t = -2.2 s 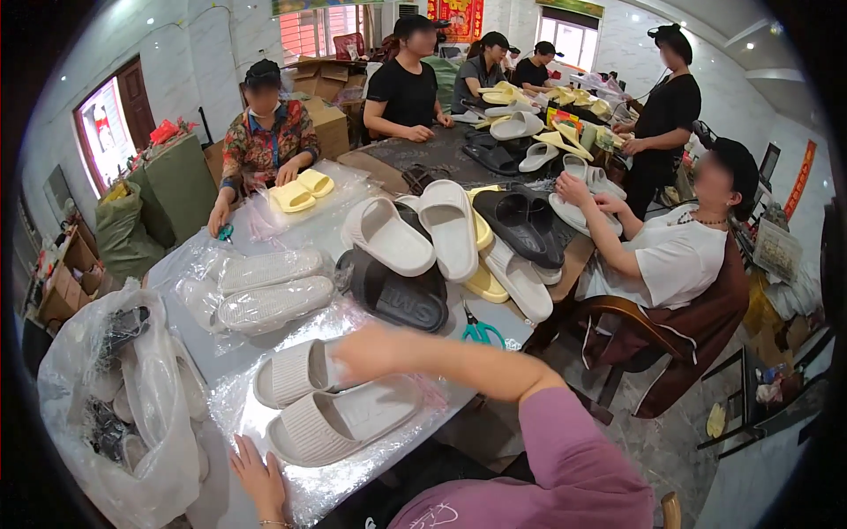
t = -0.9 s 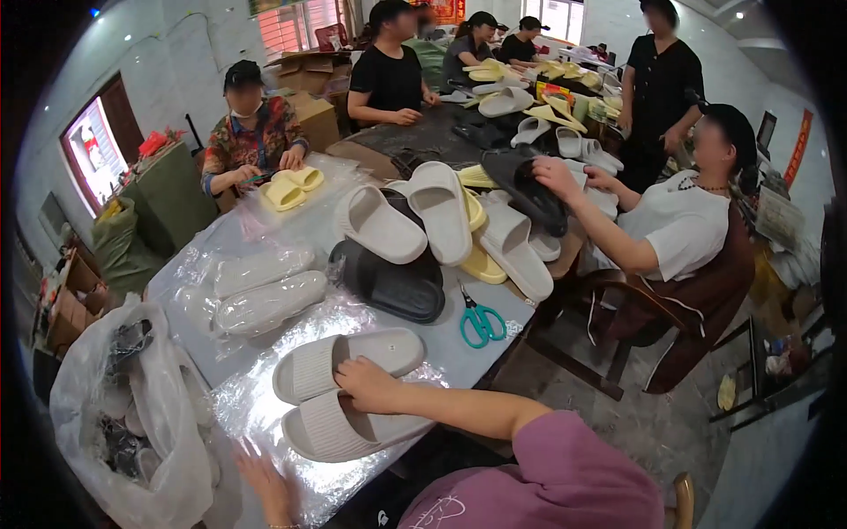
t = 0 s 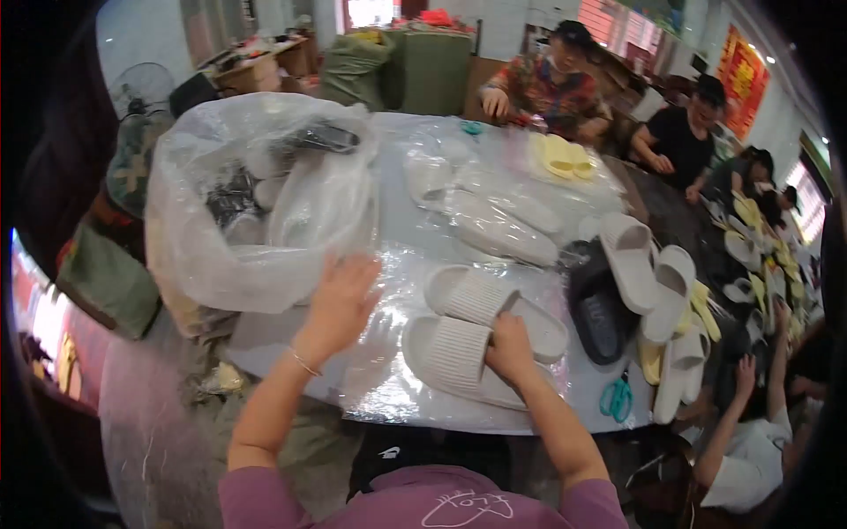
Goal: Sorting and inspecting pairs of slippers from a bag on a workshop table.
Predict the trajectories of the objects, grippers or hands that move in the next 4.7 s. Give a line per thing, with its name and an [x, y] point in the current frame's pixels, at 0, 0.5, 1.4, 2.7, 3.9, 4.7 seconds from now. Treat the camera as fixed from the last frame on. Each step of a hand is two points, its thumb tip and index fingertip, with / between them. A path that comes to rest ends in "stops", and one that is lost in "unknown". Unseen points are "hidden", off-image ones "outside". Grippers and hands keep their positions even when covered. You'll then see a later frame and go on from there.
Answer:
pair of light grey ribbed slippers: [479, 337] [471, 335] [474, 340] [543, 311] [696, 329] [696, 329]
pair of light grey ribbed slippers: [258, 212] [246, 203] [230, 184] [393, 355] [465, 326] [481, 333]
clear plastic slipper bag: hidden [245, 203] [228, 172] [413, 353] [469, 327] [483, 336]
left hand: [367, 302]/[367, 269] [245, 226]/[240, 230] [223, 176]/[213, 167] [357, 312]/[392, 289] [391, 352]/[380, 321] [415, 354]/[406, 364]
right hand: [478, 341]/[479, 329] [469, 344]/[475, 324] [473, 348]/[476, 323] [538, 330]/[539, 315] [530, 312]/[540, 304] [570, 311]/[554, 314]

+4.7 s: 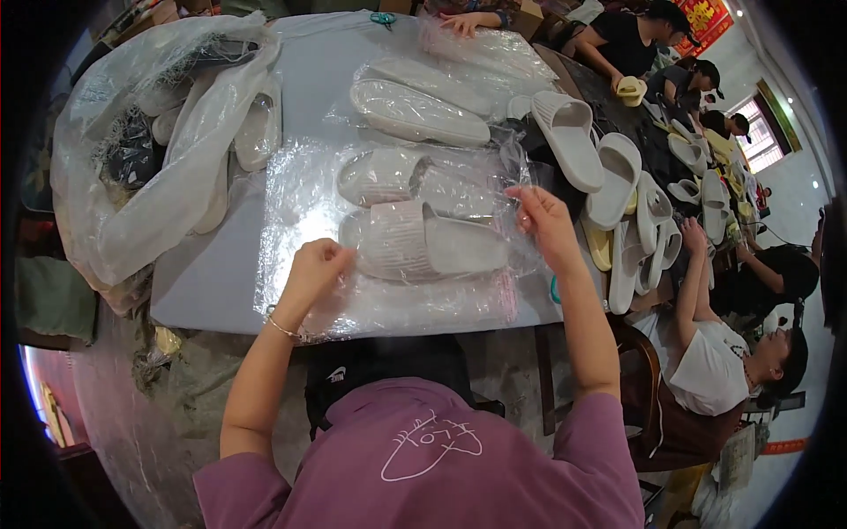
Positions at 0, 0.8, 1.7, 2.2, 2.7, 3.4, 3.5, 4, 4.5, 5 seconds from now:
pair of light grey ribbed slippers: [423, 216] [412, 233] [347, 245] [418, 216] [420, 236] [428, 245] [426, 246] stops
clear plastic slipper bag: [426, 222] [392, 237] [408, 232] [385, 238] stops
left hand: [351, 250]/[343, 263] [263, 252]/[260, 241] [295, 287]/[297, 254] [323, 289]/[306, 235] [340, 285]/[312, 233] [336, 244]/[330, 199] [398, 234]/[406, 188] [437, 236]/[436, 208] unknown
right hand: [525, 191]/[506, 195] [423, 241]/[413, 217] [333, 244]/[333, 223] [407, 224]/[414, 207] [429, 236]/[428, 214] [507, 246]/[510, 238] [492, 244]/[494, 238] [476, 244]/[480, 244] stops

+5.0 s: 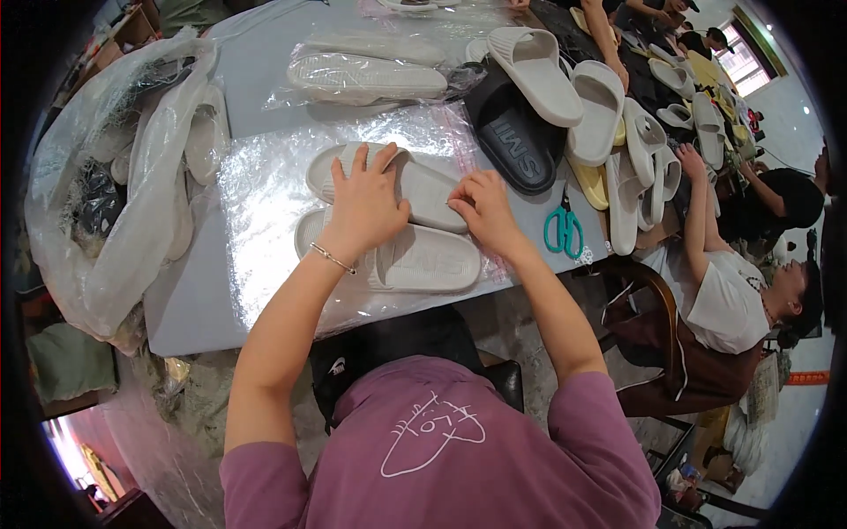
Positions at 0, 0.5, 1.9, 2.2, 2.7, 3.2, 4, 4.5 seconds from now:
pair of light grey ribbed slippers: [390, 221] [397, 221] [644, 85] [627, 112] [641, 114] stops
small round size sticker: [450, 201] [600, 253] hidden hidden hidden hidden hidden hidden
left hand: [400, 203]/[390, 167] [395, 205]/[387, 171] [271, 286]/[253, 245] [278, 291]/[255, 248] [279, 287]/[256, 246] [266, 276]/[252, 241] [131, 200]/[129, 195] [161, 206]/[147, 190]
right hand: [453, 207]/[455, 201] [599, 252]/[598, 252] [673, 77]/[676, 80] [637, 106]/[643, 111] [630, 88]/[640, 77] outside [369, 258]/[361, 224] [373, 257]/[369, 222]

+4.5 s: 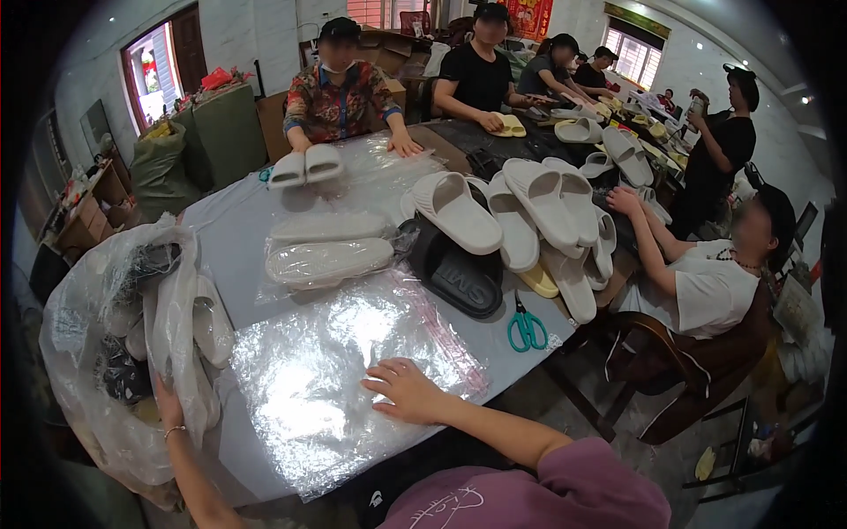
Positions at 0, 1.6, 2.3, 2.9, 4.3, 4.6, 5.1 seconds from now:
pair of black slippers: [123, 370] [124, 358] [121, 367] [128, 367] [188, 400] [384, 404] [380, 396]
clear plastic slipper bag: [123, 366] [122, 354] [119, 361] [125, 362] [193, 400] [384, 400] [390, 396]
left hand: [176, 383]/[159, 368] [129, 379]/[138, 385] [134, 358]/[142, 366] [141, 389]/[151, 397] [127, 427]/[108, 403] [232, 422]/[248, 387] [328, 450]/[375, 454]
right hand: [377, 407]/[365, 381] [392, 405]/[378, 381] [377, 414]/[364, 389] [387, 408]/[377, 385] [338, 414]/[322, 366] [420, 327]/[393, 286] [419, 348]/[425, 321]

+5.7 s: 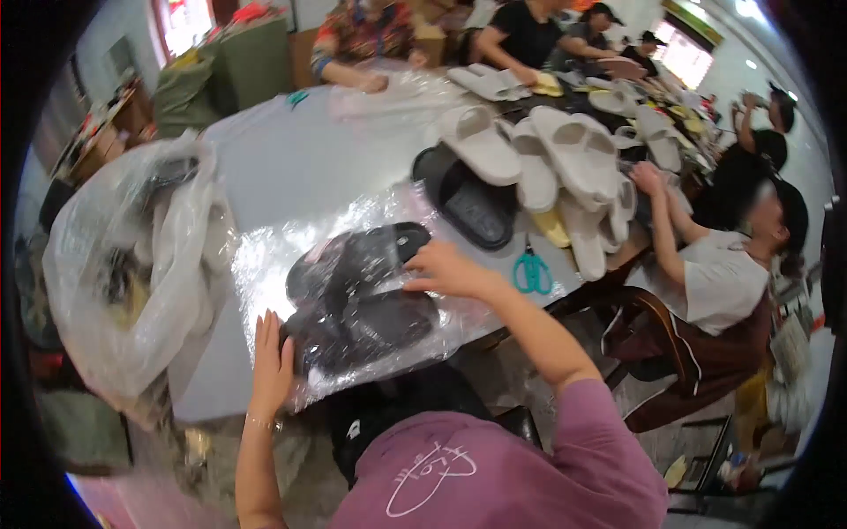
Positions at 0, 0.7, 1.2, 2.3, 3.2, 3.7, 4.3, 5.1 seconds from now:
pair of black slippers: [360, 302] [361, 306] [352, 311] [391, 259] [400, 279] [392, 285] [377, 301] [351, 275]
clear plastic slipper bag: [368, 307] [373, 309] [357, 317] [308, 354] [340, 301] [345, 305] [358, 293] [353, 304]
left hand: [287, 342]/[275, 313] [265, 322]/[257, 314] [258, 321]/[259, 328] [281, 344]/[279, 316] [270, 360]/[249, 349] [275, 378]/[255, 368] [292, 378]/[281, 353] [273, 302]/[272, 276]
right hand: [412, 286]/[414, 269] [388, 253]/[377, 251] [346, 331]/[351, 298] [455, 271]/[462, 259] [393, 272]/[408, 257] [386, 282]/[398, 266] [356, 303]/[370, 285] [342, 268]/[356, 252]

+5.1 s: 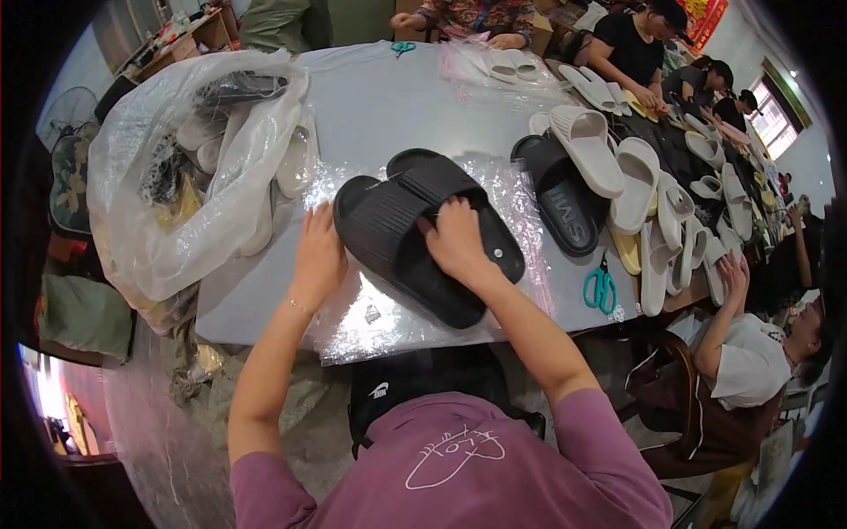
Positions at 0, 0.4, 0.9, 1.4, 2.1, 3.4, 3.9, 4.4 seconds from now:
pair of black slippers: [427, 235] [484, 228] [480, 230] [412, 257] [468, 248] [451, 247] stops
clear plastic slipper bag: [417, 264] [409, 261] [405, 265] [424, 261] [427, 242] stops
left hand: [338, 241]/[343, 213] [353, 227]/[339, 198] [333, 167]/[327, 153] [360, 264]/[356, 231] [471, 219]/[468, 178] [479, 213]/[461, 183] unknown
right hand: [421, 226]/[438, 213] [485, 213]/[500, 211] [478, 213]/[494, 208] [400, 246]/[414, 234] [509, 284]/[512, 276] [494, 285]/[498, 278] [502, 285]/[503, 279] [493, 283]/[496, 277]

